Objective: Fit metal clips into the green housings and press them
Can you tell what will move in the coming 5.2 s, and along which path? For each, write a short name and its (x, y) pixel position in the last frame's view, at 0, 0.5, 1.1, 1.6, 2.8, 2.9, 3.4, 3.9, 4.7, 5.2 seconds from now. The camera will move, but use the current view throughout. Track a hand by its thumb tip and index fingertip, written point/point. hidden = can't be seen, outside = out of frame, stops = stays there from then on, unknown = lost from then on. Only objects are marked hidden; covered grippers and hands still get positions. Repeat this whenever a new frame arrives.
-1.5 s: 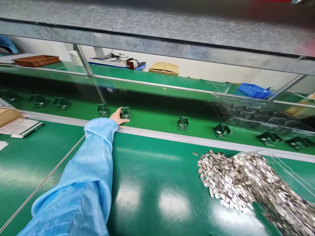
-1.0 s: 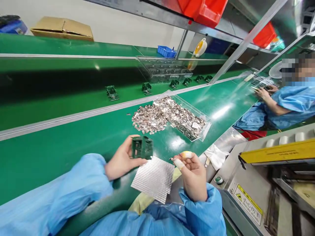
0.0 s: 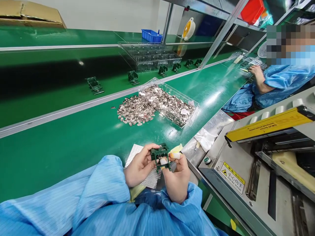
green plastic housing: (160, 157) (159, 159) (157, 162) (157, 162) (157, 147) (158, 149) (160, 151) (163, 153) (170, 177) outside
left hand: (159, 162)/(160, 148) (157, 160)/(158, 150) (158, 165)/(159, 154) (159, 166)/(159, 154) (160, 153)/(158, 141) (159, 152)/(158, 142) (157, 154)/(157, 143) (157, 155)/(159, 146) (180, 192)/(188, 170) outside
right hand: (162, 161)/(168, 158) (161, 161)/(168, 155) (160, 164)/(167, 161) (170, 173)/(172, 171) (166, 181)/(165, 177) (172, 179)/(172, 178) (170, 162)/(168, 161) (162, 158)/(160, 154) (190, 220)/(193, 172) outside

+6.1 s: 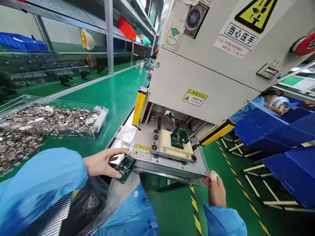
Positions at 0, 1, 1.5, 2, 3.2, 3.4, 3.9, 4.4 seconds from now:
green plastic housing: (125, 168) outside outside outside outside stops
small metal clip: hidden hidden hidden hidden hidden outside (40, 170) (32, 187)
right hand: (213, 172)/(210, 171) (165, 164)/(162, 157) unknown

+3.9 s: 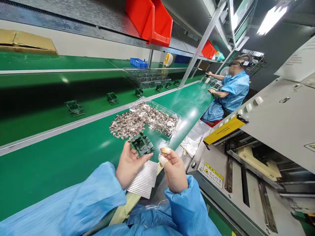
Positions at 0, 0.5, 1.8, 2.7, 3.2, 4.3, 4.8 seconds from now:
green plastic housing: (142, 144) (145, 150) (143, 161) (143, 164) (143, 166) (145, 160) (150, 154)
small metal clip: (160, 151) (154, 160) (146, 166) hidden hidden hidden hidden
left hand: (153, 154)/(139, 145) (154, 159)/(142, 152) (145, 169)/(142, 154) (143, 168)/(142, 157) (144, 170)/(143, 159) (146, 164)/(144, 154) (149, 158)/(150, 148)
right hand: (159, 156)/(162, 150) (156, 159)/(156, 158) (150, 170)/(148, 166) (145, 168)/(150, 161) (144, 168)/(150, 163) (167, 179)/(165, 179) (153, 187)/(150, 195)

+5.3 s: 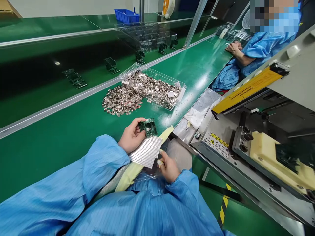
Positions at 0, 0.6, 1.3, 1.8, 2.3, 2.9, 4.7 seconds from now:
green plastic housing: (292, 157) (292, 157) (292, 157) (292, 157) (292, 157) (202, 141) (30, 89)
green plastic housing: (148, 128) (149, 138) (151, 140) (155, 145) hidden outside hidden
left hand: (147, 132)/(147, 121) (152, 141)/(149, 131) (150, 143)/(152, 134) (156, 150)/(156, 138) (274, 169)/(291, 147) (217, 152)/(218, 135) (36, 90)/(7, 82)
right hand: (159, 163)/(156, 157) (167, 150)/(165, 148) (153, 143)/(153, 142) (160, 159)/(168, 133) outside (308, 165)/outside (150, 118)/(151, 115)

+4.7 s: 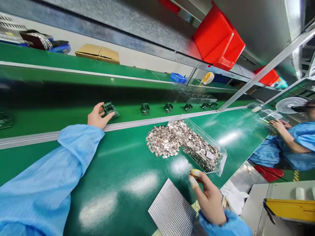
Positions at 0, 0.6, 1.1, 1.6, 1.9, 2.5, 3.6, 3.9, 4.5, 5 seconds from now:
green plastic housing: (110, 110) (126, 109) stops
green plastic housing: (4, 121) (4, 121) (1, 115) (115, 145) (198, 197) (204, 222) (197, 218) (197, 221) (198, 227) (193, 204)
small metal clip: hidden hidden hidden (195, 205) (209, 222) (199, 225) hidden hidden hidden hidden
left hand: (115, 113)/(104, 103) (38, 127)/(29, 121) (20, 124)/outside (123, 151)/(113, 141) (201, 216)/(187, 184) (203, 235)/(199, 206) (195, 220)/(190, 203) (191, 221)/(189, 205) (194, 230)/(191, 209) (196, 211)/(184, 190)

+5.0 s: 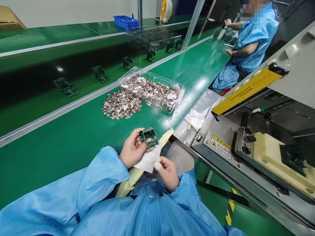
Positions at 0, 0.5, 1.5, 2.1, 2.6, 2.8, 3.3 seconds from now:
green plastic housing: (295, 159) (295, 159) (295, 159) (295, 159) (295, 159) (295, 159) (217, 146)
green plastic housing: (149, 137) (148, 137) (151, 141) (154, 146) (230, 197) outside (311, 161)
left hand: (152, 140)/(146, 132) (152, 140)/(146, 132) (150, 144)/(149, 135) (151, 147)/(151, 138) (201, 177)/(207, 150) (305, 173)/(311, 145) (239, 158)/(235, 137)
right hand: (154, 161)/(152, 168) (157, 164)/(155, 170) (159, 148)/(156, 146) (156, 145)/(160, 134) (242, 228)/(237, 171) outside outside

